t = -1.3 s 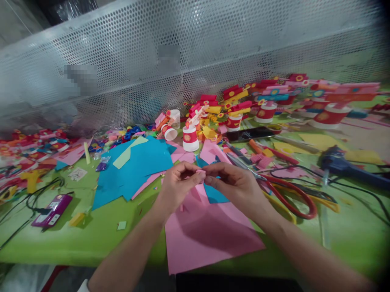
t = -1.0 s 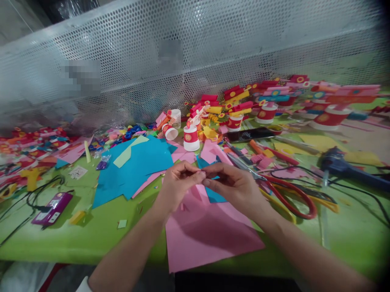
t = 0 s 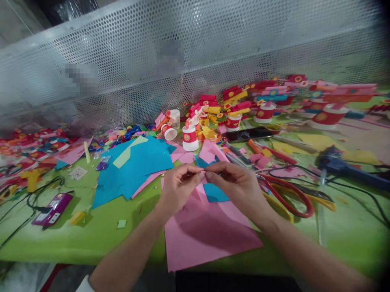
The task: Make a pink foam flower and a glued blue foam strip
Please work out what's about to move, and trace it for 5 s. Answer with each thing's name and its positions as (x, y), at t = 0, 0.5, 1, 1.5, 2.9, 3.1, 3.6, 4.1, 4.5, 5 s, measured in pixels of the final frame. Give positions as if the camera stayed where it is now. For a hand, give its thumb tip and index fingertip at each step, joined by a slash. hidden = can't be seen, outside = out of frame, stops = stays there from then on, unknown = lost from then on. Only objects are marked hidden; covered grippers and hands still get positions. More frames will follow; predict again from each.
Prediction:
left hand: (207, 172)/(207, 172) (204, 173)/(204, 175) (209, 179)/(212, 167) (205, 174)/(202, 171) (206, 172)/(208, 166) (207, 172)/(209, 165) (208, 171)/(208, 165) (210, 173)/(211, 170) (201, 167)/(200, 167) (200, 167)/(200, 169)

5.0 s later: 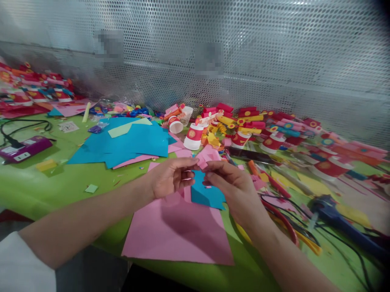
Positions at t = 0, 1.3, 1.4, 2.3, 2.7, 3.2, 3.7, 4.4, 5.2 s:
small pink foam piece: (202, 164) (204, 163) (205, 164) (208, 164) (209, 166) (209, 166) (207, 165) (202, 158) (198, 156)
large scissors with red and yellow handles: (267, 208) (267, 208) (267, 208) (267, 208) (267, 208) (267, 208) (267, 208) (267, 208) (266, 197)
left hand: (199, 159)/(197, 162) (204, 166)/(202, 163) (206, 166)/(202, 163) (203, 168)/(214, 163) (204, 170)/(215, 166) (205, 170)/(214, 164) (208, 168)/(204, 169) (201, 161)/(196, 161) (200, 158)/(196, 160)
right hand: (205, 171)/(203, 169) (204, 170)/(206, 167) (203, 171)/(206, 166) (207, 172)/(210, 160) (207, 172)/(210, 161) (209, 172)/(211, 161) (207, 169)/(209, 166) (258, 219)/(263, 215) (270, 211)/(278, 221)

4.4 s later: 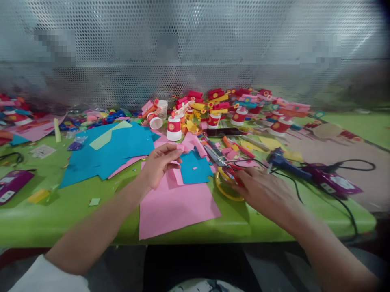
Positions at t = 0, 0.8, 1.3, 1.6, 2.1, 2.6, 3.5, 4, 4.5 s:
small pink foam piece: (182, 148) (179, 148) (173, 143) (168, 140) (170, 140) (171, 141) (169, 141) (170, 143) (173, 144)
large scissors with red and yellow handles: (225, 169) (231, 165) (212, 157) (200, 155) (203, 160) stops
left hand: (182, 151)/(179, 152) (180, 149)/(178, 151) (175, 145)/(175, 146) (171, 143)/(171, 143) (171, 144)/(171, 141) (172, 144)/(173, 143) stops
right hand: (234, 181)/(238, 176) (240, 172)/(246, 177) (204, 166)/(208, 147) (196, 166)/(197, 146) (202, 169)/(201, 150) (204, 169)/(201, 151) (206, 168)/(201, 150) stops

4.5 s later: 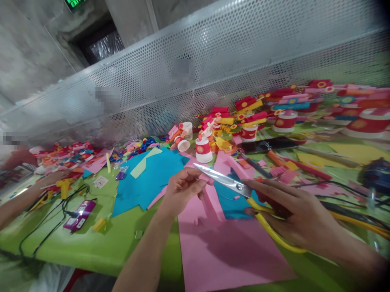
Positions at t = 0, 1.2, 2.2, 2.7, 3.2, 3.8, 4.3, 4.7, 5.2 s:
small pink foam piece: (206, 178) (225, 186) (204, 181) (205, 177) (204, 179) (205, 178) (205, 178) (206, 179) (205, 182)
large scissors with red and yellow handles: (250, 194) (255, 180) (254, 194) stops
left hand: (206, 181)/(206, 179) (228, 190)/(226, 186) (207, 183)/(208, 179) (205, 182)/(205, 175) (206, 184)/(205, 176) (207, 184)/(207, 178) (207, 186)/(207, 184) (208, 184)/(208, 177) (209, 186)/(210, 183)
right hand: (254, 202)/(242, 181) (245, 195)/(241, 176) (250, 200)/(248, 180) (250, 200)/(247, 181) (254, 201)/(248, 181) (255, 199)/(249, 182) (260, 198)/(252, 184) (252, 203)/(247, 182) (253, 201)/(247, 183)

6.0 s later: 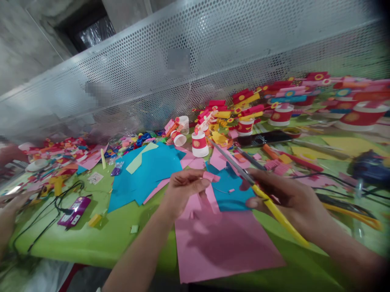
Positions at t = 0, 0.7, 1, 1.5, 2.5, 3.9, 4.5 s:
small pink foam piece: (211, 177) (215, 193) (226, 195) (189, 160) (199, 164) (202, 171) (203, 172)
large scissors with red and yellow handles: (255, 187) (244, 186) (241, 189) (246, 185) (242, 191) stops
left hand: (212, 182)/(211, 177) (234, 196)/(233, 183) (231, 199)/(230, 194) (189, 163)/(186, 162) (197, 168)/(195, 166) (204, 171)/(199, 168) (204, 172)/(199, 166)
right hand: (243, 199)/(240, 173) (233, 195)/(231, 174) (230, 197)/(227, 177) (236, 196)/(235, 172) (232, 203)/(231, 178) (233, 206)/(231, 178) (234, 206)/(232, 180)

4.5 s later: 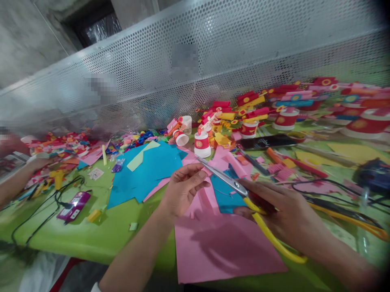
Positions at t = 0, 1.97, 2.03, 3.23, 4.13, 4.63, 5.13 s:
small pink foam piece: (206, 172) (213, 174) (215, 175) (217, 193) (226, 208) (230, 214) (228, 207)
large scissors with red and yellow handles: (247, 195) hidden (242, 229) stops
left hand: (207, 172)/(202, 166) (210, 174)/(211, 173) (212, 175)/(212, 174) (238, 208)/(229, 188) (240, 219)/(238, 198) (234, 222)/(236, 200) (233, 217)/(233, 193)

